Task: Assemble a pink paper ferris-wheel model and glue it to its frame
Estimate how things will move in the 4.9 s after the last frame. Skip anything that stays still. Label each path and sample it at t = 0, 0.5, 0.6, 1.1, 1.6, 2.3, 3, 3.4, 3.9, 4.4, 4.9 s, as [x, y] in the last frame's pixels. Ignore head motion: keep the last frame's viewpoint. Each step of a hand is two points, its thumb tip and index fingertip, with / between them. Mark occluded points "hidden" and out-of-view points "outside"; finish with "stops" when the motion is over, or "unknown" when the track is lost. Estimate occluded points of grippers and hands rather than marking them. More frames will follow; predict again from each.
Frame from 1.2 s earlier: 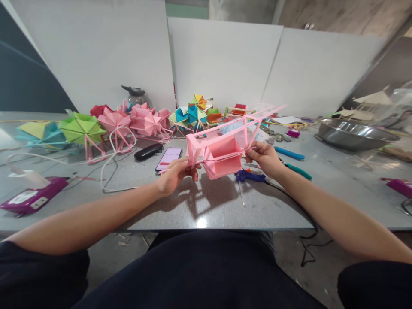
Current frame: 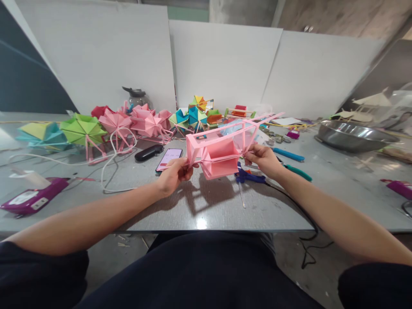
pink paper ferris-wheel model: [219, 154] [219, 154] [219, 154] [220, 154] [220, 154] [218, 152] [215, 147] stops
left hand: [188, 158]/[194, 169] [189, 158]/[196, 169] [189, 158]/[196, 169] [189, 158]/[195, 169] [190, 159]/[196, 168] [188, 157]/[195, 167] [184, 157]/[192, 163] stops
right hand: [241, 156]/[244, 155] [241, 155]/[245, 156] [242, 155]/[246, 156] [242, 155]/[248, 157] [242, 156]/[249, 157] [241, 156]/[243, 155] [252, 143]/[257, 149] [245, 163]/[245, 164] [247, 169]/[238, 171] [245, 169]/[238, 171] [244, 172]/[237, 172]

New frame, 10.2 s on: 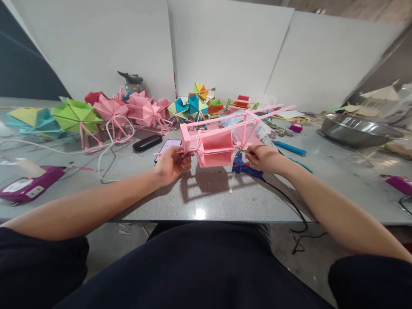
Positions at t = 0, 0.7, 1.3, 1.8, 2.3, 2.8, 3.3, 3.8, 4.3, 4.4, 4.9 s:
right hand: [246, 158]/[248, 160] [253, 159]/[252, 160] [252, 158]/[249, 158] [256, 158]/[260, 160] [248, 154]/[255, 158] [250, 154]/[252, 158] [250, 155]/[244, 157] [249, 154]/[252, 157] [248, 150]/[248, 152] [245, 149]/[247, 151] [249, 158]/[251, 156]

